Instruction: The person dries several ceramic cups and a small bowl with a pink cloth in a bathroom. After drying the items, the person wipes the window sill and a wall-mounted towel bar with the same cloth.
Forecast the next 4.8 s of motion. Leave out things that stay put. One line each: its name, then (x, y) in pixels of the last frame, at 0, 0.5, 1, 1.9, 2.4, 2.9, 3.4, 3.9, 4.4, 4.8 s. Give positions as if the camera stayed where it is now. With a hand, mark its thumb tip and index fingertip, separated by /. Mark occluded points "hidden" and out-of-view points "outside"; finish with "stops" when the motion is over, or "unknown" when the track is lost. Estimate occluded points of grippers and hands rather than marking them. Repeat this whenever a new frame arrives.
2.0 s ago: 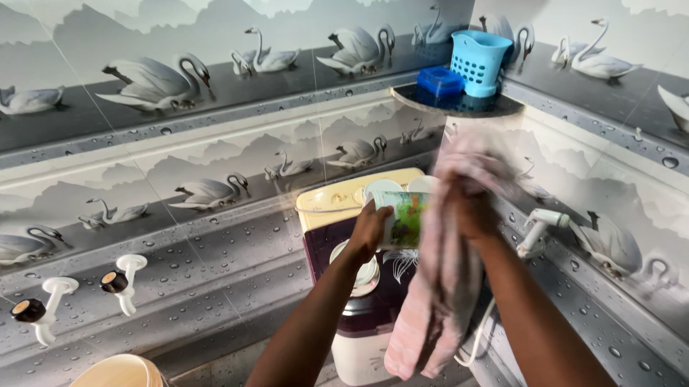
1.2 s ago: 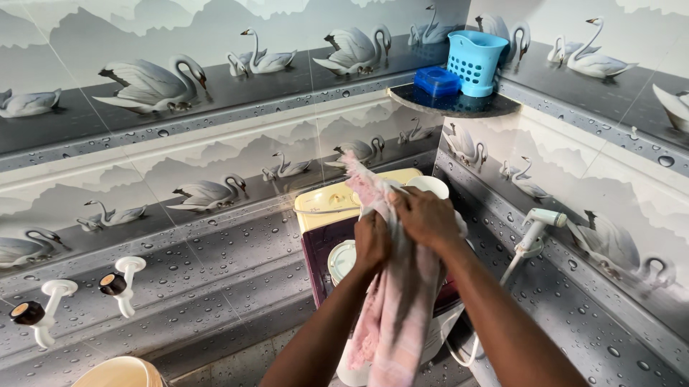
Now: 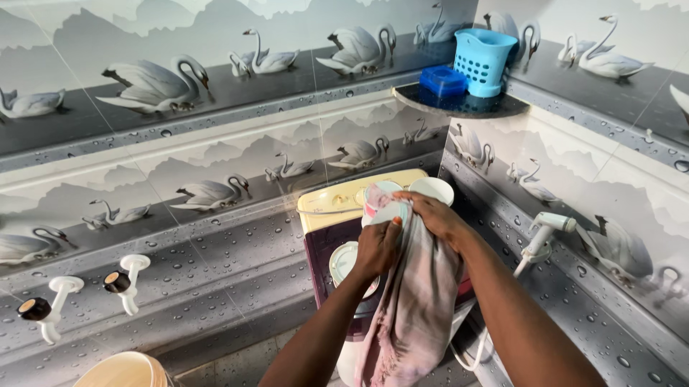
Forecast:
pink cloth: (417, 290) (395, 294) (388, 294) (437, 299) (436, 283) (399, 315) (415, 292) (401, 295) (384, 289) (378, 284)
plastic tub with green label: (392, 218) hidden hidden (407, 217) (400, 208) (382, 186) (396, 210) (402, 225) (445, 233) (439, 231)
left hand: (395, 218)/(388, 242) (374, 207)/(383, 219) (355, 197)/(365, 210) (377, 185)/(380, 208) (344, 204)/(372, 202) (356, 192)/(353, 190) (435, 254)/(412, 208) (411, 269)/(417, 241) (384, 254)/(383, 236) (373, 238)/(368, 228)
right hand: (412, 202)/(391, 193) (389, 216)/(383, 193) (381, 227)/(376, 204) (446, 189)/(433, 174) (449, 191)/(440, 179) (400, 234)/(401, 228) (446, 218)/(439, 199) (435, 202)/(439, 203) (468, 225)/(470, 229) (461, 222)/(471, 227)

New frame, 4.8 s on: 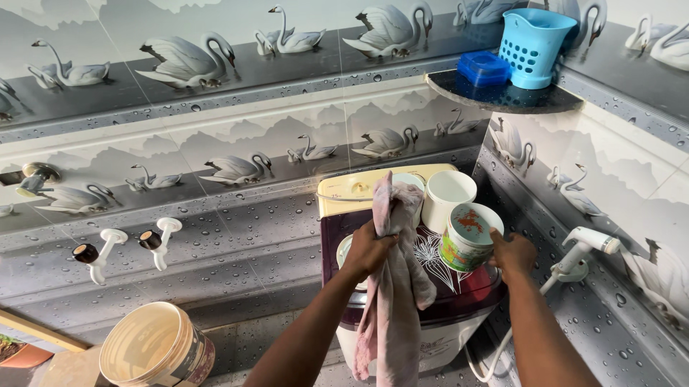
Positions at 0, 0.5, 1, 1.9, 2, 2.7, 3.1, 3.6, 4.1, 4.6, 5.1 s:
pink cloth: (394, 285) (414, 264) (430, 260) (403, 210) (402, 211) (426, 235) (468, 295) (486, 283) (424, 348) (455, 343) (440, 319)
plastic tub with green label: (469, 238) (465, 224) stops
white plastic tub with pink label: (408, 185) (408, 185) (408, 185) (351, 165) (348, 164) (336, 166) (347, 251) (413, 329) (389, 326) (394, 288) (375, 281)
left hand: (395, 237)/(391, 227) (400, 171)/(409, 183) (373, 194)/(376, 198) (372, 177)/(380, 188) (369, 178)/(379, 185) (373, 182)/(358, 169) (379, 217)/(383, 213) (417, 263)/(415, 273) (415, 257)/(422, 278) (428, 239)/(433, 257) (432, 221)/(422, 252)
right hand: (494, 231)/(505, 238) (433, 216)/(434, 188) (451, 189)/(456, 178) (406, 181)/(416, 170) (408, 181)/(416, 170) (451, 196)/(451, 185) (518, 228)/(528, 220) (464, 277)/(484, 252) (428, 299)/(440, 270) (444, 253)/(459, 235) (416, 278)/(459, 222)

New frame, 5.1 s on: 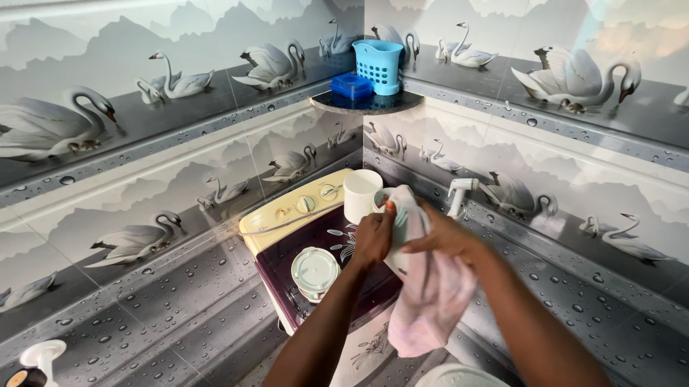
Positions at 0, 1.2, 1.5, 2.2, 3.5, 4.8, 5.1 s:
pink cloth: (428, 282) (412, 292) (425, 269) (424, 276) (412, 286) (410, 304) (436, 291)
white plastic tub with pink label: (401, 241) (398, 226) (397, 222) (394, 220) hidden hidden (395, 240)
left hand: (390, 204)/(386, 237) (359, 193)/(383, 221) (391, 205)/(387, 230) (405, 212)/(400, 232) (380, 195)/(392, 229) (367, 201)/(372, 218) (377, 216)/(377, 242)
right hand: (398, 254)/(411, 198) (376, 262)/(385, 200) (396, 230)/(386, 194) (397, 237)/(391, 195) (392, 240)/(393, 194) (385, 272)/(381, 201) (405, 261)/(399, 202)

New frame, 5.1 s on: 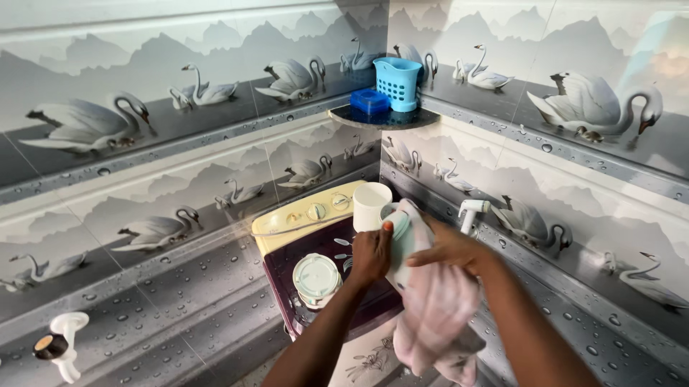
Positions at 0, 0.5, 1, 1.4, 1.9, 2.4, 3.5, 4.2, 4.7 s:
pink cloth: (436, 299) (408, 310) (424, 301) (428, 291) (414, 265) (399, 297) (413, 329) (403, 325) (396, 333)
white plastic tub with pink label: (402, 245) (398, 247) (394, 248) (372, 210) (377, 215) (390, 214) (391, 280) (384, 279) (405, 244)
left hand: (386, 219)/(385, 245) (371, 199)/(377, 224) (363, 197)/(366, 227) (323, 186)/(332, 215) (344, 190)/(356, 213) (353, 195)/(356, 220) (380, 216)/(376, 231) (384, 206)/(383, 227) (332, 202)/(353, 209)
right hand: (408, 266)/(409, 208) (381, 276)/(386, 201) (423, 241)/(410, 219) (452, 223)/(452, 211) (405, 211)/(424, 181) (408, 207)/(413, 183) (387, 207)/(393, 210) (396, 202)/(400, 212) (426, 211)/(414, 219)

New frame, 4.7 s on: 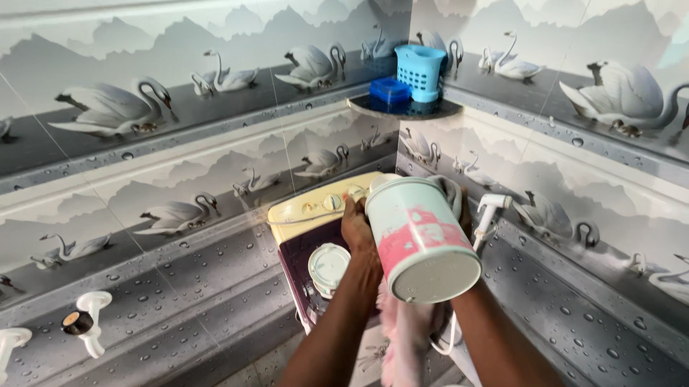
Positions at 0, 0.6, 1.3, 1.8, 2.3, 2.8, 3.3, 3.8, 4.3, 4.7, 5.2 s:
pink cloth: (409, 328) (416, 312) (435, 266) (406, 258) (399, 297) (424, 320) (404, 327) (409, 333) (394, 309) (415, 332) (400, 327)
white plastic tub with pink label: (420, 239) (410, 196) (392, 206) (367, 224) (379, 222) (406, 232) (410, 231) (405, 241) (412, 217) (417, 231) (416, 225)
left hand: (346, 195)/(368, 202) (430, 232)/(440, 236) (366, 209)/(365, 198) (339, 221)/(364, 213) (344, 211)/(359, 207) (370, 208)/(379, 199) (369, 216)/(384, 190) (376, 205)/(386, 204) (383, 205)/(388, 186) (413, 212)/(381, 196) (406, 211)/(391, 194)
right hand: (442, 205)/(429, 213) (470, 192)/(475, 192) (459, 183)/(459, 180) (403, 181)/(414, 155) (403, 226)/(402, 213) (401, 235)/(401, 223) (392, 231)/(392, 219) (382, 235)/(384, 222) (391, 227)/(394, 216) (396, 241)/(399, 229) (383, 239)/(387, 226)

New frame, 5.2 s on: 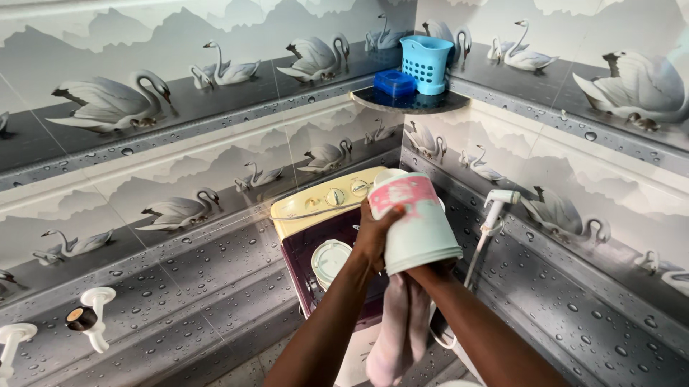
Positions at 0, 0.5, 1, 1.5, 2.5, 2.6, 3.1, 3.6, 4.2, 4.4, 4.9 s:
pink cloth: (399, 325) (407, 322) (434, 321) (403, 321) (430, 305) (415, 313) (430, 273) (403, 300) (383, 303) (372, 318) (389, 313)
white plastic tub with pink label: (415, 223) (421, 218) (420, 219) (408, 208) (411, 220) (407, 217) (360, 209) (378, 209) (378, 191) (381, 196) (382, 199)
left hand: (405, 209)/(390, 192) (389, 207)/(397, 186) (398, 201)/(380, 195) (383, 196)/(369, 190) (389, 201)/(369, 198) (383, 201)/(364, 200) (339, 194)/(327, 206) (362, 200)/(340, 208) (366, 193)/(349, 192) (377, 192)/(345, 206) (383, 195)/(355, 203)
right hand: (381, 237)/(385, 224) (395, 224)/(400, 213) (398, 225)/(405, 214) (408, 221)/(416, 215) (394, 210)/(403, 202) (394, 214)/(402, 207) (438, 208)/(448, 208) (408, 205)/(420, 206) (398, 201)/(419, 200) (378, 227)/(411, 208) (385, 222)/(416, 201)

